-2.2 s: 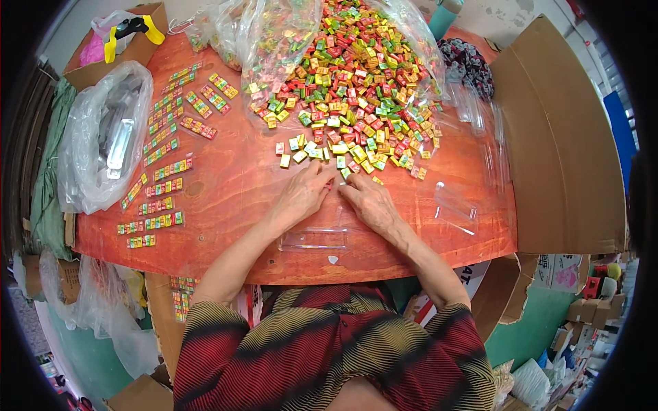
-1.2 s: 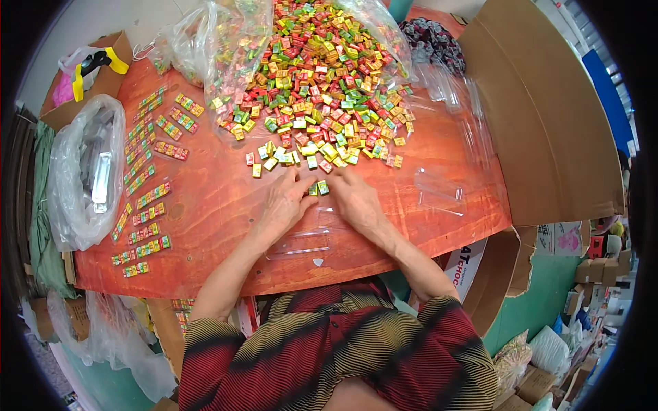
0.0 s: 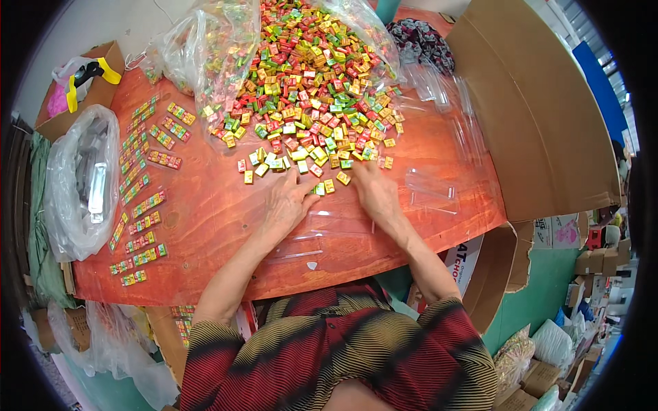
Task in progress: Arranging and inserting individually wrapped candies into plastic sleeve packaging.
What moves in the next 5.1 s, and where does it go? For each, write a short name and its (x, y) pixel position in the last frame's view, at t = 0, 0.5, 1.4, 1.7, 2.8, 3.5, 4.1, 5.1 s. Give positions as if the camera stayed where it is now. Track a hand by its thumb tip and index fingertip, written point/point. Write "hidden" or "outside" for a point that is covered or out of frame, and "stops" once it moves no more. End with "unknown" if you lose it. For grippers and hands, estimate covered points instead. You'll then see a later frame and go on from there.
row of wrapped candies, mixed colours: (320, 189) (320, 189) (305, 191) (304, 191) (297, 190) (300, 193) stops
left hand: (315, 199)/(318, 182) (317, 201)/(318, 184) (297, 207)/(298, 180) (298, 206)/(298, 178) (299, 199)/(297, 182) (303, 204)/(301, 181) (291, 204)/(289, 185) (299, 207)/(302, 181)
right hand: (358, 182)/(356, 168) (378, 168)/(375, 157) (322, 172)/(320, 166) (327, 173)/(323, 166) (315, 195)/(314, 186) (318, 196)/(315, 179) (317, 165)/(318, 155) (332, 193)/(326, 187)

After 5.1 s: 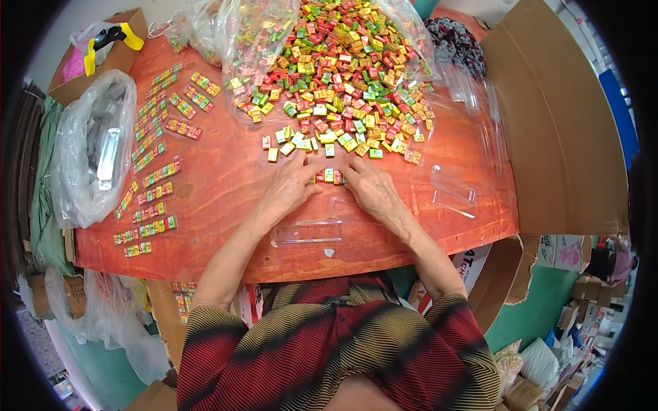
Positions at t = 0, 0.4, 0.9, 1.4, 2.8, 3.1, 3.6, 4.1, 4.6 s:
clear plastic sleeve: (307, 233) (307, 233) (307, 233) (307, 233) (293, 238) (261, 222) (236, 217) stops
clear plastic sleeve: hidden hidden (364, 216) hidden (344, 228) (347, 218) (343, 243) stops
row of wrapped candies, mixed colours: (329, 176) (331, 178) (329, 179) (328, 179) (292, 238) (261, 224) (235, 218) stops
left hand: (320, 191)/(326, 165) (321, 193)/(326, 168) (307, 198)/(311, 169) (314, 193)/(322, 167) (317, 262)/(313, 227) (288, 244)/(280, 210) (265, 178)/(258, 156) (327, 188)/(325, 163) (324, 180)/(324, 162)
right hand: (355, 182)/(349, 174) (348, 189)/(346, 173) (374, 177)/(372, 158) (349, 191)/(344, 169) (328, 260)/(321, 233) (348, 234)/(345, 216) (278, 160)/(272, 143) (369, 181)/(367, 164) (354, 189)/(353, 175)

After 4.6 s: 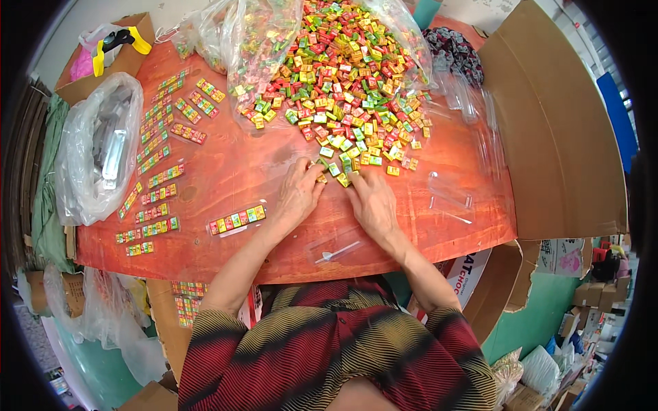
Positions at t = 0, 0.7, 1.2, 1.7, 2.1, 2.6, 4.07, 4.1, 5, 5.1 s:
row of wrapped candies, mostly yellow: (323, 180) (318, 186) (321, 189) (323, 188) (324, 189) (333, 191) (348, 196) stops
left hand: (323, 186)/(323, 169) (314, 196)/(317, 179) (312, 198)/(318, 178) (320, 196)/(321, 179) (313, 203)/(315, 182) (337, 205)/(333, 182) (334, 207)/(333, 192) stops
right hand: (352, 195)/(351, 181) (334, 202)/(323, 186) (356, 190)/(358, 171) (371, 193)/(370, 176) (342, 193)/(341, 178) (363, 192)/(363, 173) (397, 178)/(397, 167) (405, 170)/(404, 160) (404, 171)/(400, 159) (404, 175)/(400, 163)

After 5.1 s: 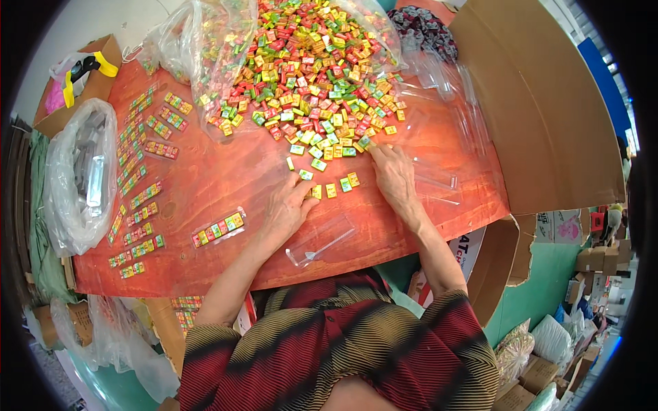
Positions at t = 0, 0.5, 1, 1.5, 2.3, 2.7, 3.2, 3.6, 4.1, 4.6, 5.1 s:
clear plastic sleeve: (219, 229) (219, 229) (219, 229) (219, 229) (219, 229) (219, 229) (219, 229) (219, 229) (219, 229) (191, 214) (184, 217)
clear plastic sleeve: (321, 239) (321, 239) (321, 239) (320, 244) (318, 239) (314, 243) (314, 242) (309, 246) (263, 257) (218, 226) (212, 231)
clear plastic sleeve: (436, 183) (436, 183) (436, 183) (436, 183) (436, 183) (436, 183) (436, 183) (436, 183) (436, 183) (434, 183) (341, 203)
row of wrapped candies, mixed colours: (219, 229) (219, 229) (219, 229) (219, 229) (219, 229) (219, 229) (219, 229) (219, 229) (219, 229) (191, 214) (184, 217)
row of wrapped candies, mostly yellow: (330, 190) (325, 192) (323, 198) (325, 240) (322, 235) (316, 241) (316, 240) (311, 245) (266, 255) (221, 222) (212, 231)
left hand: (317, 203)/(314, 186) (321, 205)/(319, 184) (318, 209)/(315, 192) (318, 258)/(316, 244) (332, 257)/(323, 223) (306, 264)/(292, 234) (300, 260)/(294, 236) (313, 272)/(307, 241) (279, 261)/(247, 233) (223, 224)/(207, 199) (346, 244)/(337, 210)
right hand: (382, 163)/(377, 151) (341, 203)/(333, 177) (341, 203)/(334, 183) (353, 235)/(342, 223) (354, 221)/(345, 213) (352, 227)/(344, 220) (350, 232)/(342, 221) (335, 260)/(322, 233) (323, 229)/(310, 208) (419, 180)/(429, 160) (352, 225)/(352, 202)

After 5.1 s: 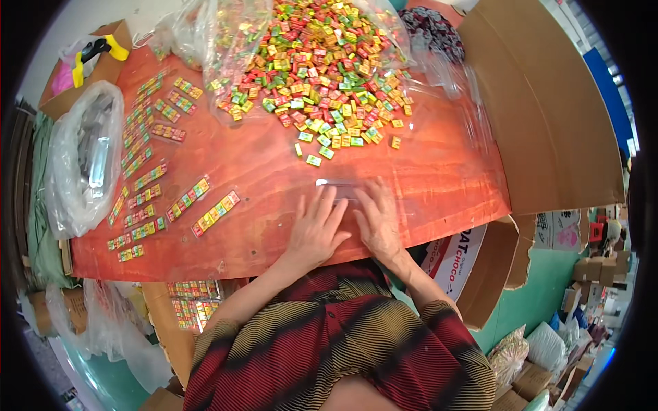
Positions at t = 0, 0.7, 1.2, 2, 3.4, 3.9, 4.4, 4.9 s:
clear plastic sleeve: (347, 192) (330, 215) stops
left hand: (350, 234)/(343, 200) (328, 242)/(317, 212) (277, 151)/(277, 133) (309, 181)/(308, 161) (313, 184)/(310, 172) (303, 179)/(301, 167) (299, 180)/(296, 167) (299, 177)/(296, 162)
right hand: (356, 216)/(358, 192) (384, 182)/(385, 161) (288, 156)/(278, 142) (334, 174)/(326, 155) (316, 156)/(307, 150) (311, 151)/(316, 140) (308, 160)/(302, 143) (318, 166)/(324, 156)

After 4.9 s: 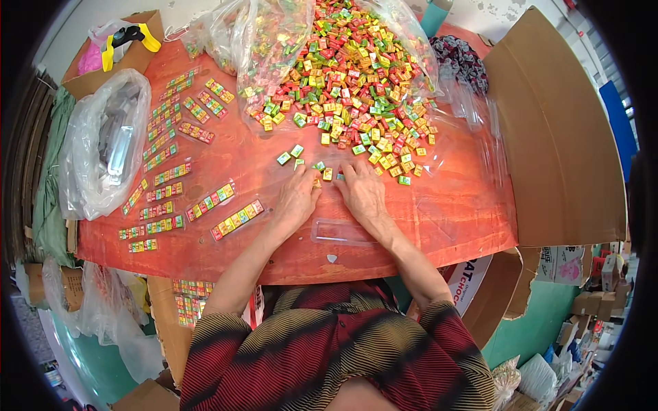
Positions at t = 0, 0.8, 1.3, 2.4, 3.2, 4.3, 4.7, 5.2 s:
row of wrapped candies, yellow, green and red: (322, 179) (322, 189) (333, 187) (340, 184) (337, 185) (325, 187) (335, 187) (344, 188)
left hand: (320, 192)/(318, 177) (322, 199)/(321, 181) (330, 202)/(331, 182) (338, 200)/(337, 172) (325, 196)/(325, 180) (324, 204)/(322, 174) (334, 205)/(333, 177) (334, 202)/(334, 177)
right hand: (340, 184)/(346, 174) (354, 185)/(348, 172) (350, 193)/(351, 189) (372, 185)/(377, 179) (357, 151)/(364, 151) (340, 201)/(334, 179) (352, 199)/(348, 171) (365, 195)/(367, 175)

